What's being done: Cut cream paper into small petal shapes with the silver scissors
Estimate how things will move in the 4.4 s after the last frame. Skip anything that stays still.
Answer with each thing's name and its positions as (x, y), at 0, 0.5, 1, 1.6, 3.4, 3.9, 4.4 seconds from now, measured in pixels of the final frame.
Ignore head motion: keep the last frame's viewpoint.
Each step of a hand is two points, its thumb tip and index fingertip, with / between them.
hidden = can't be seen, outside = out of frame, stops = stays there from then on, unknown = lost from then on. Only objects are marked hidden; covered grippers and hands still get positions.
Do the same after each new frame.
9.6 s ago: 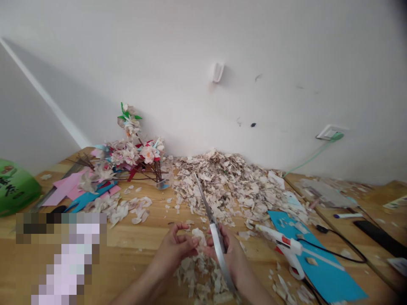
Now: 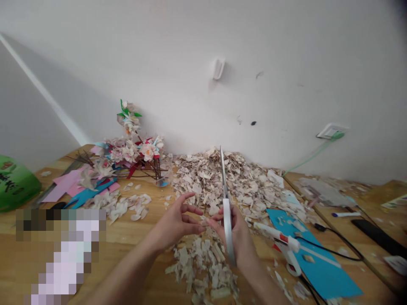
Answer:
silver scissors: (226, 202) (227, 203) (223, 205) (222, 204) (226, 201) (212, 229) (207, 231)
small cream paper piece: (204, 222) (206, 222) (204, 220) (203, 216) (200, 210) (182, 189) (183, 190)
left hand: (206, 229)/(196, 196) (206, 224)/(194, 196) (202, 221)/(188, 191) (202, 215)/(188, 192) (197, 203)/(183, 193) (178, 188)/(166, 181) (182, 190)/(170, 183)
right hand: (209, 218)/(219, 213) (209, 219)/(221, 214) (207, 221)/(217, 216) (207, 216)/(216, 214) (209, 212)/(218, 211) (210, 244)/(208, 231) (200, 247)/(198, 243)

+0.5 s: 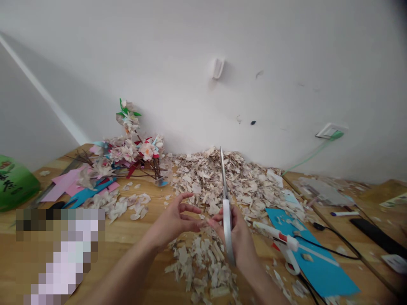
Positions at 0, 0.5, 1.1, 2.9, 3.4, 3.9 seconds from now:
silver scissors: (226, 202) (222, 204) (221, 203) (226, 200) (211, 228) (206, 231)
small cream paper piece: (205, 221) (203, 219) (202, 215) (199, 209) (181, 188) (182, 190)
left hand: (205, 223)/(194, 196) (201, 220)/(188, 191) (201, 214)/(188, 191) (196, 202)/(182, 193) (178, 187)/(166, 180) (181, 190)/(169, 182)
right hand: (209, 218)/(220, 214) (206, 220)/(216, 216) (206, 215)/(215, 213) (208, 212)/(217, 211) (209, 243)/(208, 231) (199, 246)/(197, 242)

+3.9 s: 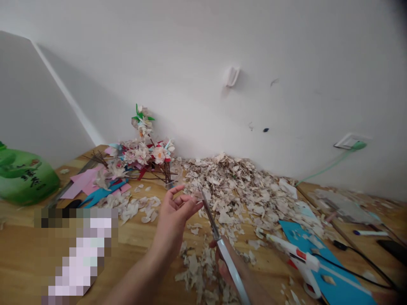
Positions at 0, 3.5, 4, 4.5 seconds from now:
silver scissors: (219, 240) (244, 256) (248, 250) (252, 243)
left hand: (196, 196)/(184, 187) (185, 202)/(173, 193) (163, 216)/(167, 203) (209, 240)/(214, 227)
right hand: (212, 256)/(209, 251) (250, 280)/(243, 277) (250, 264)/(248, 262) (256, 259)/(255, 258)

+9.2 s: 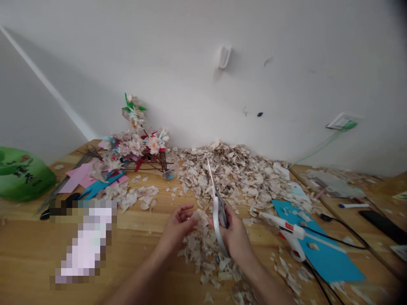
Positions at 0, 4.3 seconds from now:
silver scissors: (218, 202) (223, 228)
small cream paper piece: (200, 219) (193, 184)
left hand: (199, 215)/(193, 207) (194, 179)/(180, 168)
right hand: (209, 219)/(212, 209) (221, 248)/(220, 242)

